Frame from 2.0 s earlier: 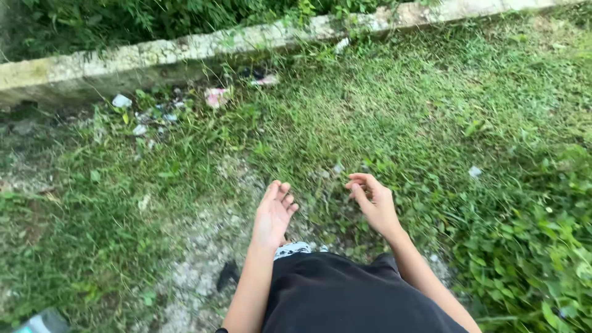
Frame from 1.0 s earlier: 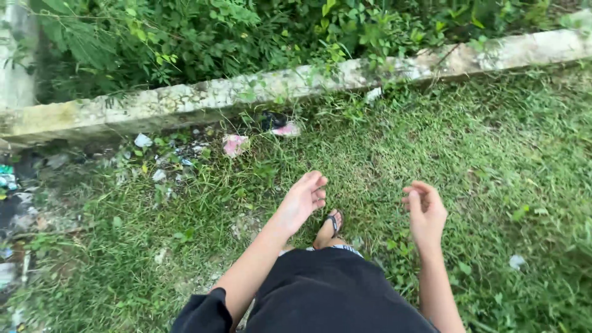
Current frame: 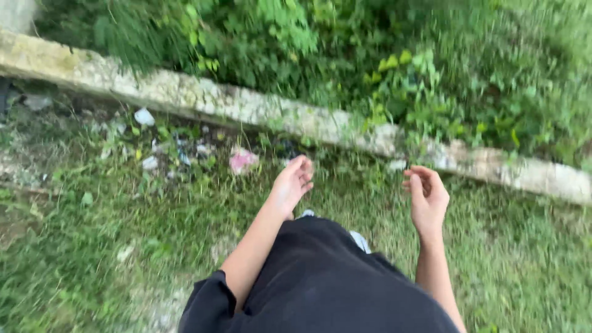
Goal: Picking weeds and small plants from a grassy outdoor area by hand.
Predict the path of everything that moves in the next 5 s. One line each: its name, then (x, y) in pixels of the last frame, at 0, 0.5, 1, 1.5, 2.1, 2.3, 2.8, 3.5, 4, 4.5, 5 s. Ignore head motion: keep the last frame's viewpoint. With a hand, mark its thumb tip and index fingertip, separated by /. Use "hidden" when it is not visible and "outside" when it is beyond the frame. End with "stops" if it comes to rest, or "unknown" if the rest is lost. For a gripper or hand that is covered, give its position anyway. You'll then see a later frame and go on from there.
bunch of green weeds: hidden hidden hidden (259, 73) (272, 87) (272, 89) (271, 82) (278, 80) (279, 85) (283, 79) (280, 83)
left hand: (300, 160)/(303, 161) (274, 105)/(278, 107) (257, 79)/(260, 80) (253, 60)/(255, 63) (251, 72)/(252, 73) (250, 77)/(249, 78) (251, 80)/(252, 80) (246, 79)/(246, 80) (255, 61)/(250, 54) (257, 79)/(254, 72) (246, 62)/(241, 58)
right hand: (415, 176)/(414, 168) (367, 103)/(365, 100) (282, 52)/(283, 53) (260, 74)/(258, 77) (277, 94)/(274, 97) (288, 90)/(284, 88) (280, 79)/(279, 78) (286, 82)/(284, 77) (276, 78)/(276, 81) (285, 76)/(284, 76) (277, 75)/(276, 77)

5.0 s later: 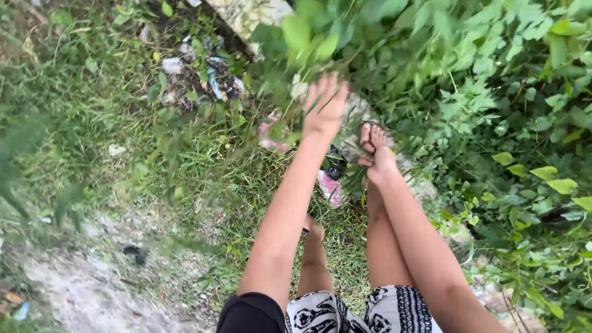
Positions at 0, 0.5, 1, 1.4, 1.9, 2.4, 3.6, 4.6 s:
bunch of green weeds: (368, 148) (320, 190) (200, 330) outside outside outside outside outside
left hand: (341, 91)/(338, 76) (306, 199)/(318, 175) outside/(206, 325) outside outside outside outside outside
right hand: (377, 129)/(371, 135) (348, 149)/(339, 155) (200, 297)/(192, 316) outside outside outside outside outside

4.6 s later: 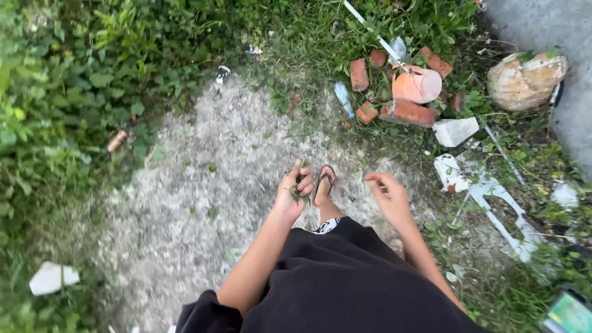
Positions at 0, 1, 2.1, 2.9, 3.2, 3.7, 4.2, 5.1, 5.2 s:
bunch of green weeds: (297, 187) outside outside outside outside outside outside outside outside
left hand: (297, 161)/(309, 162) outside outside outside outside outside outside outside outside
right hand: (371, 182)/(367, 178) outside outside outside outside outside outside outside/(260, 1) outside

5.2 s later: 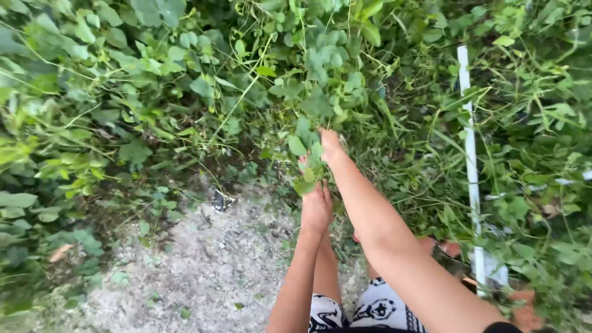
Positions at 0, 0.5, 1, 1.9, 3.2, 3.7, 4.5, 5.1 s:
bunch of green weeds: (309, 157) (311, 156) (324, 153) outside outside outside outside outside
left hand: (326, 183)/(323, 189) (330, 186)/(328, 190) (338, 184)/(333, 190) outside outside outside outside outside
right hand: (320, 124)/(313, 130) (323, 124)/(312, 129) (325, 130)/(323, 140) outside outside outside outside outside

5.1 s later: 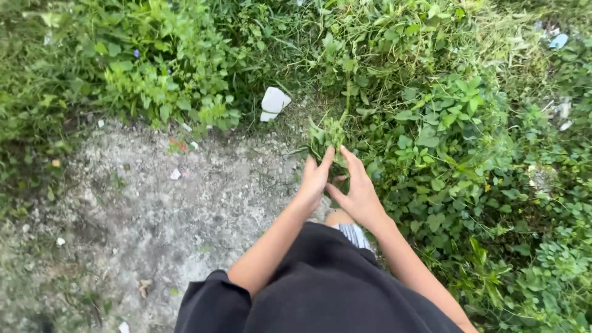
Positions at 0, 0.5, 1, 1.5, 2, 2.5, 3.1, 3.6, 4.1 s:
bunch of green weeds: (327, 141) (355, 58) hidden hidden hidden hidden hidden hidden hidden
left hand: (330, 149)/(334, 148) (356, 61)/(354, 68) outside outside/(400, 7) (449, 76)/(435, 119) (351, 308)/(291, 314) outside outside outside
right hand: (328, 188)/(344, 149) (359, 78)/(372, 63) outside (415, 15)/(421, 21) (431, 114)/(451, 134) outside outside outside outside

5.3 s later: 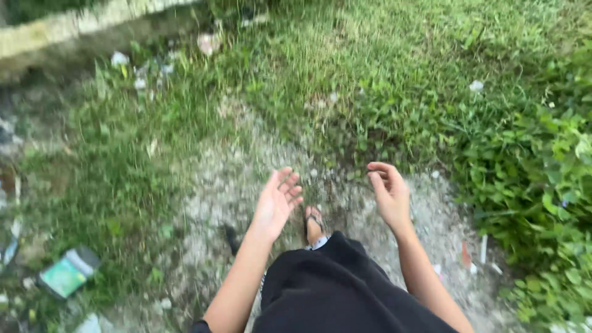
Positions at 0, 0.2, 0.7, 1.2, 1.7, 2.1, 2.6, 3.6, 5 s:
left hand: (271, 168)/(287, 167) (275, 123)/(290, 123) outside outside outside outside outside outside (578, 38)/(581, 42)
right hand: (374, 170)/(372, 161) (378, 123)/(376, 117) (350, 14)/(350, 9) outside outside outside outside outside outside

